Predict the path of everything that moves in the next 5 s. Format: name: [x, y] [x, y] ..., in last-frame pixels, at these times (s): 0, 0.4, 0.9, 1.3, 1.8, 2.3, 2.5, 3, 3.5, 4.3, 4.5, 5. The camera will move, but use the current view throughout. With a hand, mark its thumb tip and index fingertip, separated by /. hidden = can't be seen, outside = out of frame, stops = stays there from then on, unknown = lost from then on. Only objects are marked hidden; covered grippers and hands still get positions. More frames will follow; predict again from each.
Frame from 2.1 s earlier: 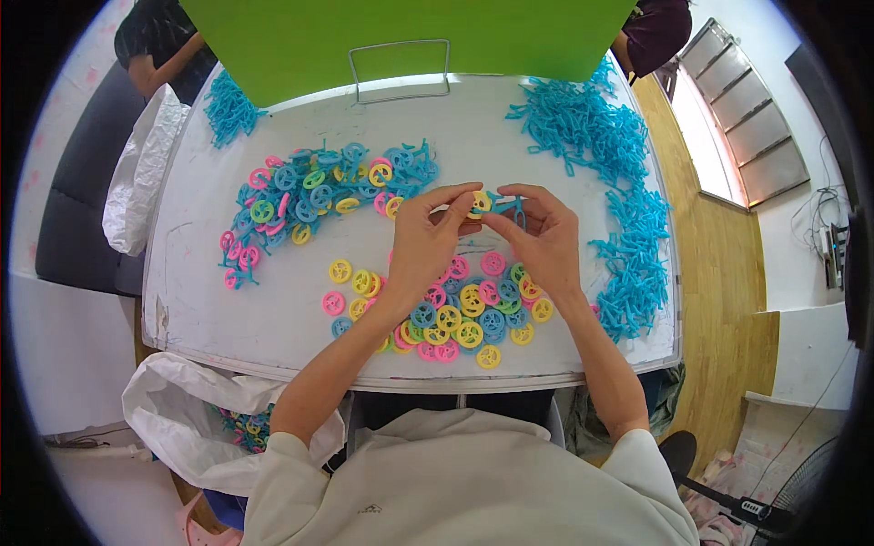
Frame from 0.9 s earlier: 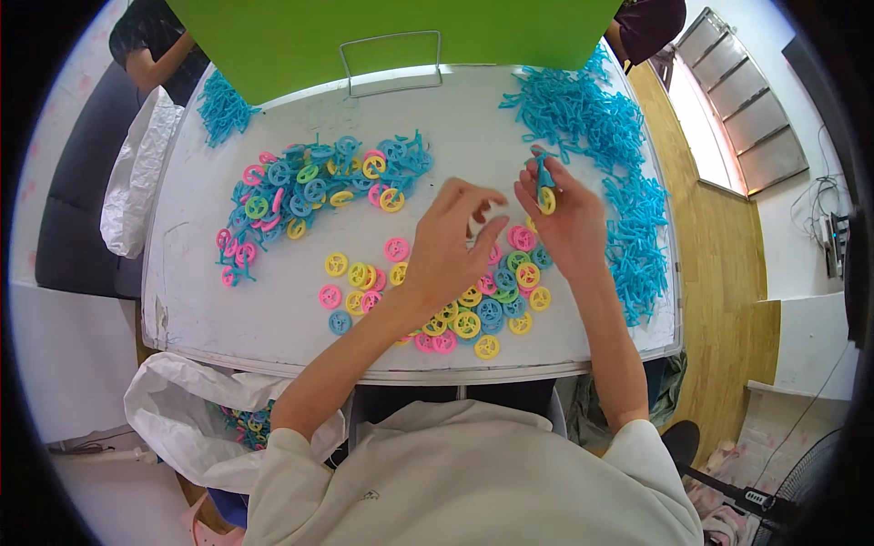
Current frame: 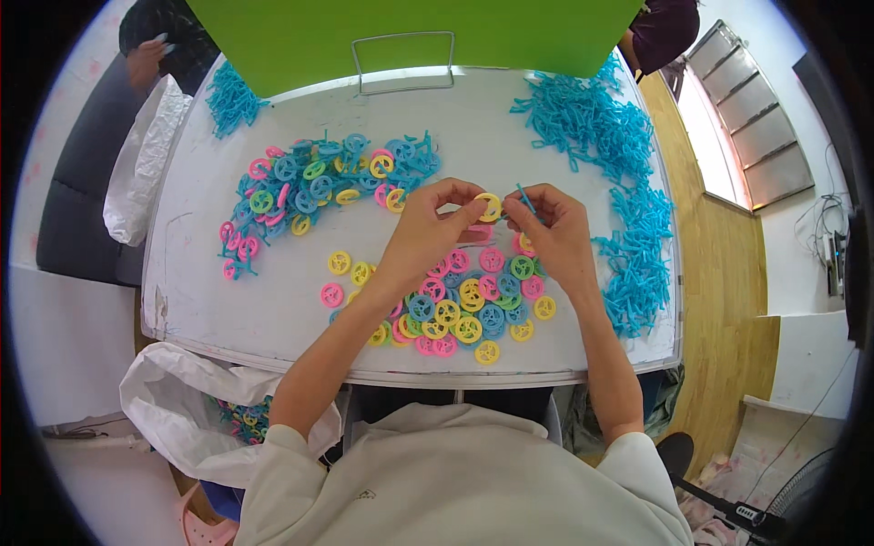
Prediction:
yellow plastic wheel: [526, 244] [519, 248] [511, 252] [498, 242] [493, 242] [442, 226] [421, 220] [369, 206] stops
blue plastic toy bike frame: [523, 202] [509, 211] [511, 211] [500, 213] [498, 215] [424, 173] hidden hidden hidden hidden hidden hidden
yellow plastic wheel: [488, 207] [476, 213] [475, 212] [482, 199] [483, 196] [415, 157] [403, 159] [373, 164] stops
pink plastic wheel: hidden hidden hidden hidden hidden [478, 230] [478, 230] [477, 228] [480, 206] [486, 220] [490, 205] [483, 202]
blue plastic toy bike frame: hidden hidden hidden hidden hidden hidden hidden [586, 201] [511, 215] [511, 222] [521, 203] [512, 200]
left hand: [486, 200]/[488, 198] [479, 210]/[480, 207] [472, 213]/[476, 206] [473, 197]/[479, 185] [474, 195]/[478, 187] [411, 157]/[415, 142] [377, 144]/[381, 125] [484, 233]/[485, 217] [484, 197]/[480, 194] [490, 207]/[485, 207] [488, 199]/[485, 197] [477, 191]/[474, 191]
right hand: [509, 205]/[509, 203] [494, 213]/[497, 214] [494, 213]/[492, 211] [501, 211]/[500, 200] [500, 207]/[501, 200] [561, 221]/[562, 187] [610, 256]/[610, 223] [588, 211]/[587, 197] [515, 226]/[512, 208] [516, 230]/[511, 212] [513, 215]/[512, 192] [508, 203]/[507, 192]

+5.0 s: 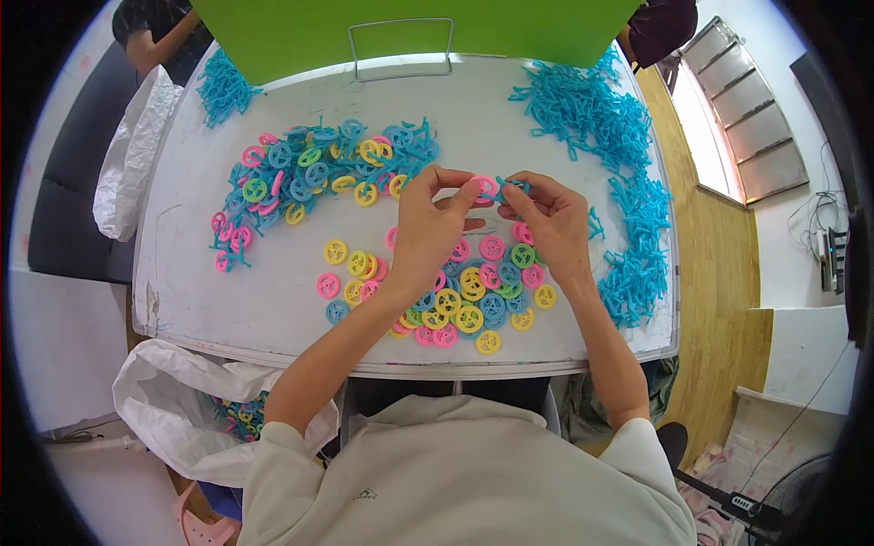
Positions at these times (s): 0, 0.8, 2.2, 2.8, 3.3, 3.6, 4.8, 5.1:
pink plastic wheel: [483, 190] [483, 190] hidden [506, 228] [503, 236] [504, 231] [442, 193] [439, 173]
blue plastic toy bike frame: [511, 188] [512, 188] [511, 194] [510, 201] [511, 199] [504, 196] [450, 166] hidden
pink plastic wheel: [492, 247] [492, 247] [481, 196] [475, 193] [479, 195] [484, 189] [433, 158] [423, 157]
left hand: [477, 179]/[473, 179] [473, 186]/[471, 184] [483, 186]/[478, 187] [477, 186]/[471, 188] [473, 189]/[469, 188] [477, 182]/[478, 174] [431, 153]/[432, 148] [424, 151]/[429, 132]
right hand: [508, 191]/[506, 180] [508, 194]/[512, 182] [501, 203]/[497, 193] [497, 206]/[495, 201] [497, 203]/[495, 195] [501, 201]/[503, 185] [534, 202]/[529, 183] [539, 233]/[536, 215]

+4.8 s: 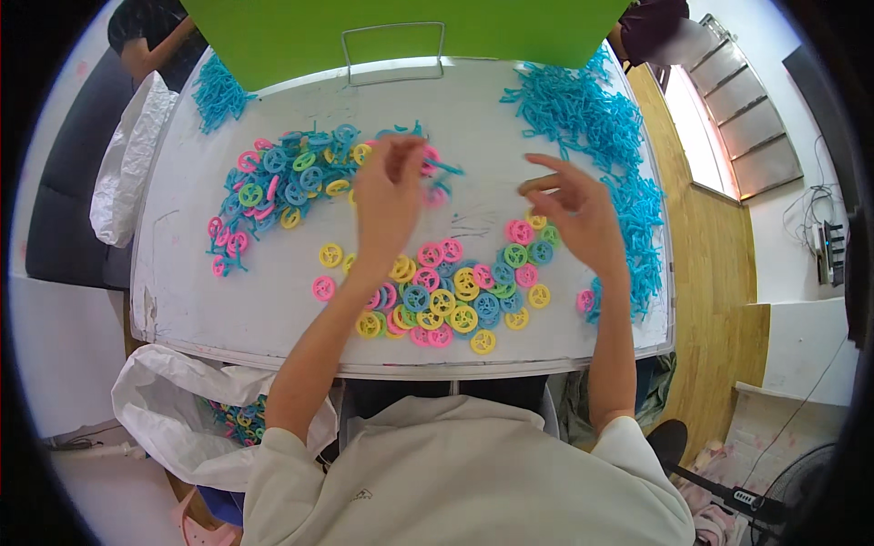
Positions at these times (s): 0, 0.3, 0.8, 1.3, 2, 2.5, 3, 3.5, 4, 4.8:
pink plastic wheel: [437, 195] [434, 176] stops
pink plastic wheel: [427, 161] [417, 160] [401, 158] stops
pink plastic wheel: [520, 232] [517, 230] [512, 216] [408, 289] outside hidden hidden hidden hidden hidden
pink plastic wheel: hidden hidden hidden hidden hidden [477, 221] [471, 231] [481, 230] [464, 187] [464, 202]
blue plastic toy bike frame: hidden hidden hidden hidden hidden hidden [572, 209] [524, 167] [499, 193] [500, 198]
left hand: [425, 156]/[426, 150] [418, 154]/[423, 135] [516, 235]/[523, 202] [441, 288]/[428, 255] outside [179, 417]/[156, 403] [464, 222]/[470, 206] [477, 229]/[473, 216] [460, 181]/[467, 174] [461, 201]/[465, 190]
right hand: [527, 203]/[522, 184] [532, 233]/[529, 216] [518, 218]/[508, 227] [489, 249]/[485, 263] [487, 223]/[496, 221] [582, 175]/[583, 162] [567, 219]/[576, 205] [517, 182]/[512, 154] [492, 204]/[491, 187] [488, 207]/[487, 191]

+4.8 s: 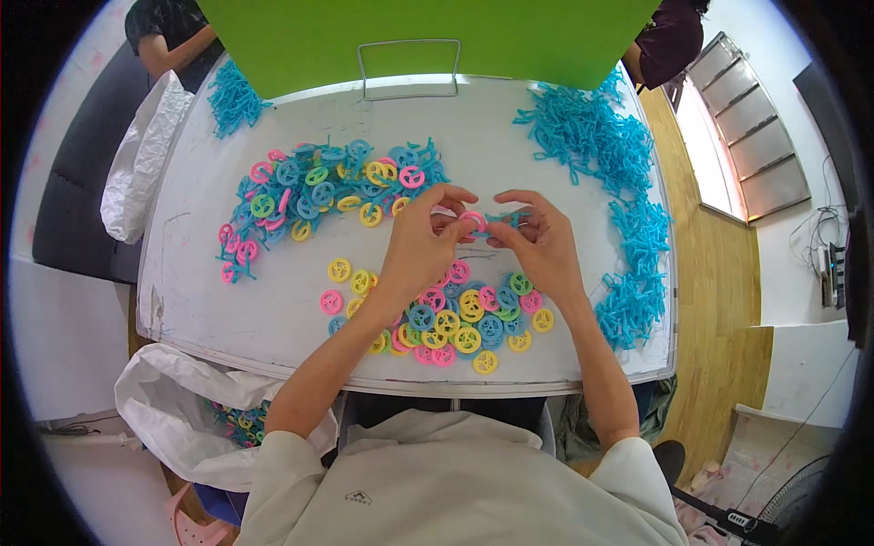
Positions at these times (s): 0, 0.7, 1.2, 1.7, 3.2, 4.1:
pink plastic wheel: [472, 222] [475, 212] [478, 218] [472, 212] [520, 245] [499, 250]
pink plastic wheel: [457, 272] [457, 272] [457, 272] [457, 272] [463, 270] [473, 222]
left hand: [470, 223]/[474, 212] [469, 207]/[476, 196] [473, 215]/[481, 202] [463, 206]/[470, 197] [473, 282]/[467, 261] [478, 215]/[476, 220]
right hand: [496, 229]/[495, 213] [499, 222]/[500, 206] [496, 226]/[500, 211] [492, 226]/[501, 205] [511, 215]/[507, 208] [489, 234]/[493, 226]

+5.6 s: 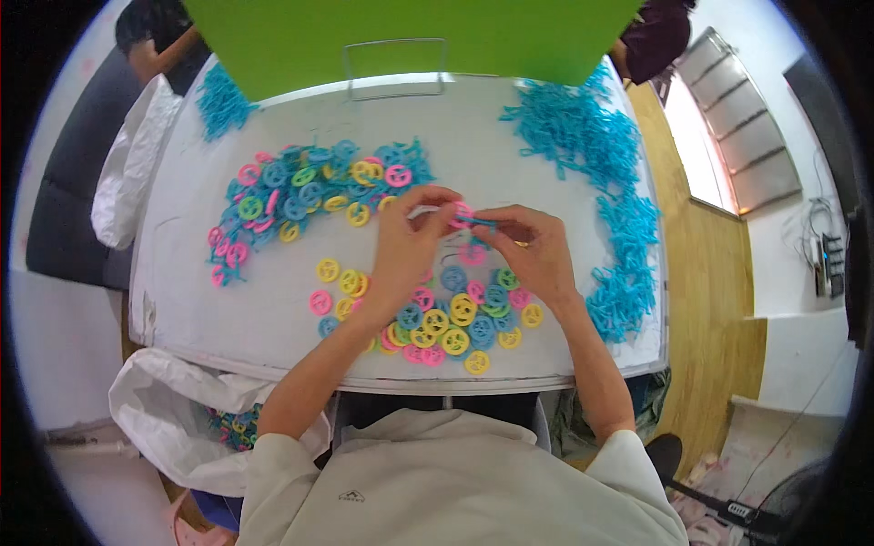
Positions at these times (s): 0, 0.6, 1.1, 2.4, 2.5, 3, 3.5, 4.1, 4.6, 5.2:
pink plastic wheel: [471, 254] hidden hidden [363, 247] stops
pink plastic wheel: hidden hidden [390, 257] [457, 220] [457, 222] [469, 214] [465, 214] [469, 217] [476, 215] [513, 238]
blue plastic toy bike frame: hidden hidden hidden [490, 232] [490, 232] [501, 222] [502, 221] [509, 232] [510, 206] [514, 206]
pink plastic wheel: hidden [421, 270] [421, 270] [421, 270] [421, 270] hidden hidden hidden hidden [442, 249]
left hand: [452, 203]/[457, 195] [404, 178]/[420, 160] [388, 263]/[396, 247] [461, 213]/[460, 211] [460, 213]/[458, 211] [458, 211]/[473, 194] [454, 212]/[465, 195] [460, 211]/[469, 203] [474, 222]/[469, 212] [443, 253]/[441, 245]
right hand: [484, 232]/[481, 220] [601, 213]/[611, 201] [610, 183]/[610, 175] [488, 242]/[485, 227] [487, 241]/[484, 226] [490, 220]/[482, 218] [486, 220]/[480, 216] [488, 230]/[493, 218] [511, 206]/[502, 188] [503, 211]/[492, 198]

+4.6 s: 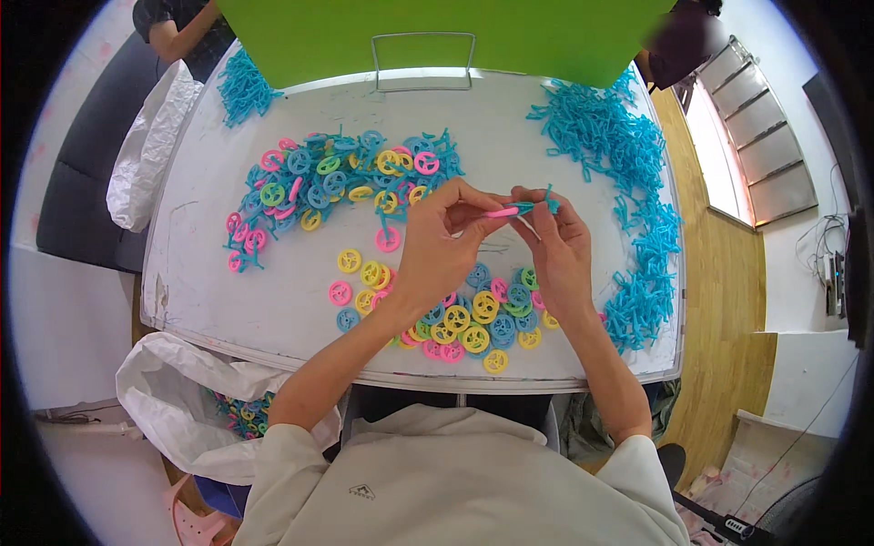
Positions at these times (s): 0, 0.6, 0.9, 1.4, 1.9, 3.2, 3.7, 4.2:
pink plastic wheel: [503, 212] [538, 237] [539, 238] [510, 252] [512, 258] [514, 261] [506, 254] hidden
blue plastic toy bike frame: [537, 205] [540, 205] [526, 215] [518, 219] [518, 221] stops
pink plastic wheel: hidden [466, 244] [478, 210] [483, 211] [484, 216] [497, 215] stops
left hand: [501, 218]/[496, 209] [466, 249]/[465, 240] [480, 206]/[487, 197] [483, 204]/[487, 200] [478, 212]/[478, 207] [491, 211]/[496, 199] [488, 209]/[494, 197] [483, 212]/[491, 207]
right hand: [539, 205]/[530, 186] [529, 209]/[518, 196] [509, 221]/[509, 205] [501, 226]/[500, 216] [500, 228]/[503, 216] [509, 222]/[511, 215] [505, 222]/[513, 214] [501, 238]/[507, 214]

